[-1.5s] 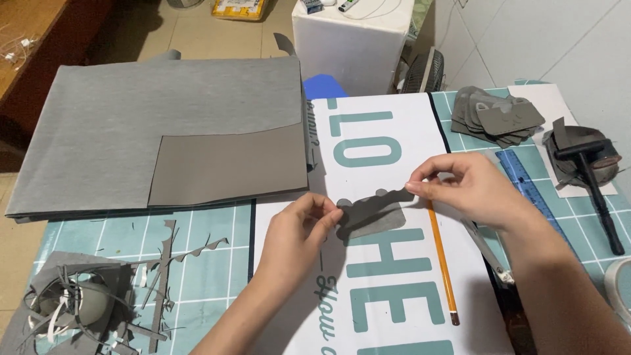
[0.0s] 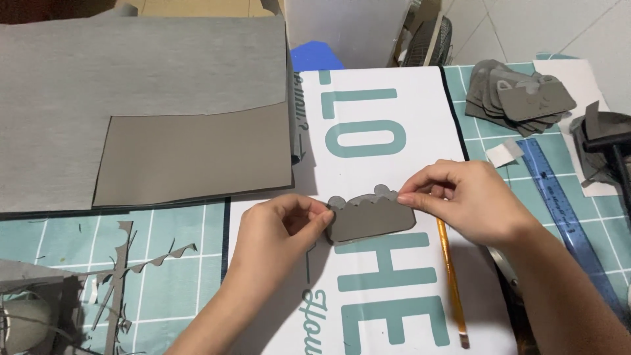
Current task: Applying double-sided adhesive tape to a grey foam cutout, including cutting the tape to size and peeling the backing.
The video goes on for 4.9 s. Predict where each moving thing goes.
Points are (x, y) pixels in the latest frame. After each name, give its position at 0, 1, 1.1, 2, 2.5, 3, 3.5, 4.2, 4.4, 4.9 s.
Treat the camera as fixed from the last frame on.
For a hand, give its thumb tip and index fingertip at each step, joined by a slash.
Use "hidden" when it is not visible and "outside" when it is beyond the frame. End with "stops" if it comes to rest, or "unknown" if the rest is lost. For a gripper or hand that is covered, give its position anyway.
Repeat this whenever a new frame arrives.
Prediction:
left hand: (328, 216)/(327, 222) (327, 224)/(326, 229) (327, 224)/(326, 229) (330, 221)/(329, 228) (331, 221)/(330, 226) (330, 222)/(327, 227) (329, 224)/(329, 227) (329, 226)/(328, 230) stops

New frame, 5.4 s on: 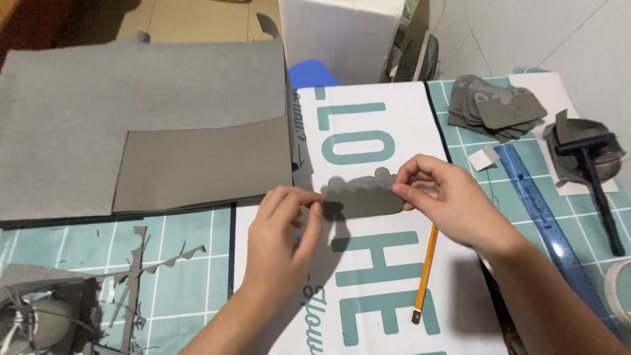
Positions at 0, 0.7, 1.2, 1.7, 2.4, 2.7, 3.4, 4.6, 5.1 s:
scalloped dark grey foam cutout: (364, 202) (330, 201) (370, 237) (370, 259) (376, 267) stops
grey foam cutout with round ears: (361, 184) (339, 182) (396, 243) (392, 262) (400, 268) (398, 271) (394, 273) (389, 269) (395, 266)
left hand: (317, 207)/(324, 206) (350, 223)/(334, 237) (371, 251)/(367, 261) (359, 239)/(367, 251) (342, 225)/(360, 251) (341, 227)/(372, 257) (341, 228)/(348, 269) (347, 239)/(326, 269) (365, 243)/(362, 254)
right hand: (396, 188)/(399, 189) (378, 206)/(380, 203) (375, 221)/(377, 198) (372, 224)/(386, 221) (368, 236)/(374, 222) (366, 238)/(370, 229) (367, 235)/(371, 229) (366, 237)/(373, 234) (369, 212)/(368, 222)

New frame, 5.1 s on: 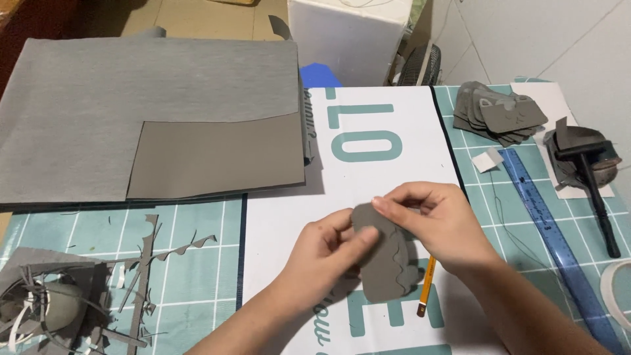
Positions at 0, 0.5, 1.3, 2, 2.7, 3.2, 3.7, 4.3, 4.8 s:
scalloped dark grey foam cutout: (379, 255) (338, 209) (336, 205) hidden hidden hidden hidden (351, 220) (357, 216)
grey foam cutout with round ears: (401, 254) (355, 194) (339, 184) (371, 220) (368, 217) (367, 215) (372, 218) (358, 202) (365, 195)
left hand: (374, 231)/(370, 242) (340, 203)/(337, 188) (329, 195)/(323, 192) (341, 221)/(351, 225) (341, 215)/(354, 209) (349, 206)/(354, 194) (346, 202)/(355, 197) (350, 214)/(363, 186) (360, 215)/(377, 225)
right hand: (376, 203)/(375, 213) (364, 234)/(370, 247) (373, 220)/(376, 226) (415, 191)/(410, 180) (389, 206)/(401, 194) (388, 201)/(394, 197) (392, 195)/(390, 207) (387, 247)/(375, 236) (492, 329)/(525, 301)

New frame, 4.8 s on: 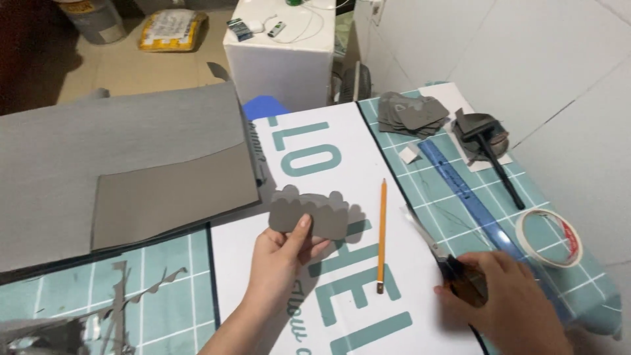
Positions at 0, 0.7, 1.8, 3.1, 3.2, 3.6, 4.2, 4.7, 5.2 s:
grey foam cutout with round ears: (311, 201) (306, 200) (301, 202) (330, 286) (331, 279) (323, 257) (305, 265) (297, 264) (298, 268)
orange-handled scissors: (446, 259) (432, 252) (447, 267) (433, 235) (434, 233) (414, 229) (384, 305) (383, 306) (374, 310)
left hand: (309, 218)/(327, 224) (301, 214)/(324, 223) (319, 228)/(317, 229) (335, 266)/(341, 255) (336, 268)/(337, 228) (342, 254)/(339, 244) (341, 259)/(322, 266) (340, 246)/(318, 264) (344, 253)/(320, 262)
right hand: (441, 290)/(463, 262) (402, 266)/(415, 247) (460, 317)/(434, 276) (380, 273)/(399, 245) (381, 268)/(400, 242) (372, 269)/(384, 249) (392, 292)/(361, 299) (394, 278)/(351, 291) (388, 283)/(352, 293)

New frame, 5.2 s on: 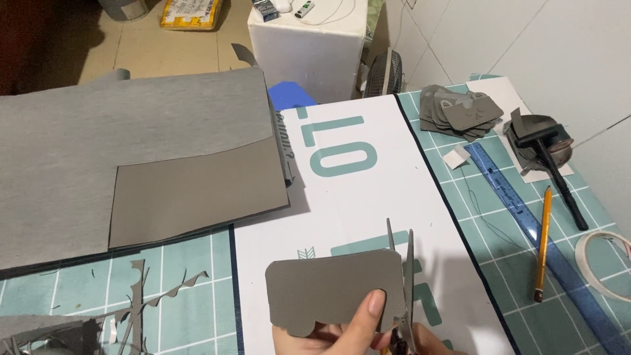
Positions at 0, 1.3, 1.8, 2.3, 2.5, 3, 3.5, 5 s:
grey foam cutout with round ears: (334, 289) (329, 283) (330, 281) (341, 282) (345, 284) (348, 284) (348, 282) (352, 243)
orange-handled scissors: (403, 325) (399, 314) (410, 312) (423, 309) (427, 309) (429, 310) (433, 311) (436, 328)
left hand: (389, 276)/(360, 284) (375, 285)/(342, 276) (369, 286)/(337, 274) (381, 291)/(360, 288) (385, 295)/(361, 291) (388, 296)/(369, 293) (387, 298)/(354, 327) (374, 286)/(371, 264)
right hand: (421, 297)/(378, 303) outside/(380, 339) unknown

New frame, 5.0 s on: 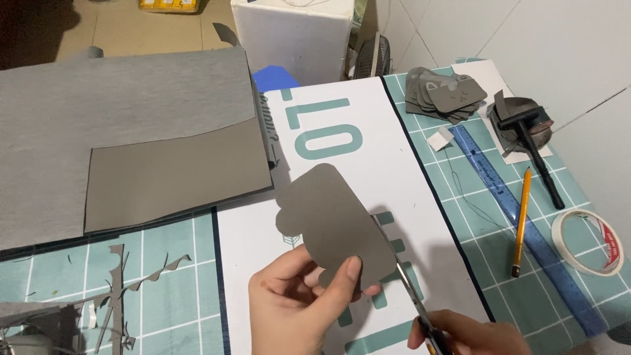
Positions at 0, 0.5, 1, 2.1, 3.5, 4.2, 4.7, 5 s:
scalloped dark grey foam cutout: hidden hidden (315, 245) (424, 167) (375, 243) (357, 218) (356, 211) (352, 219)
grey foam cutout with round ears: (335, 224) (331, 219) (335, 213) (448, 154) (374, 215) (356, 199) (354, 189) (348, 200)
orange-handled scissors: (418, 306) (435, 256) (441, 241) (459, 270) stops
left hand: (356, 265)/(354, 244) (335, 250)/(343, 225) (332, 248)/(354, 249) (336, 229)/(328, 226) (44, 328)/(47, 351) (354, 235)/(348, 224) (338, 223)/(345, 209) (345, 227)/(337, 212)
right hand: (428, 354)/(414, 341) (435, 295)/(445, 261) (443, 255)/(452, 265) (430, 169)/(428, 153) (378, 226)/(378, 233) (364, 237)/(363, 206) (378, 219)/(399, 221) (385, 215)/(382, 219)

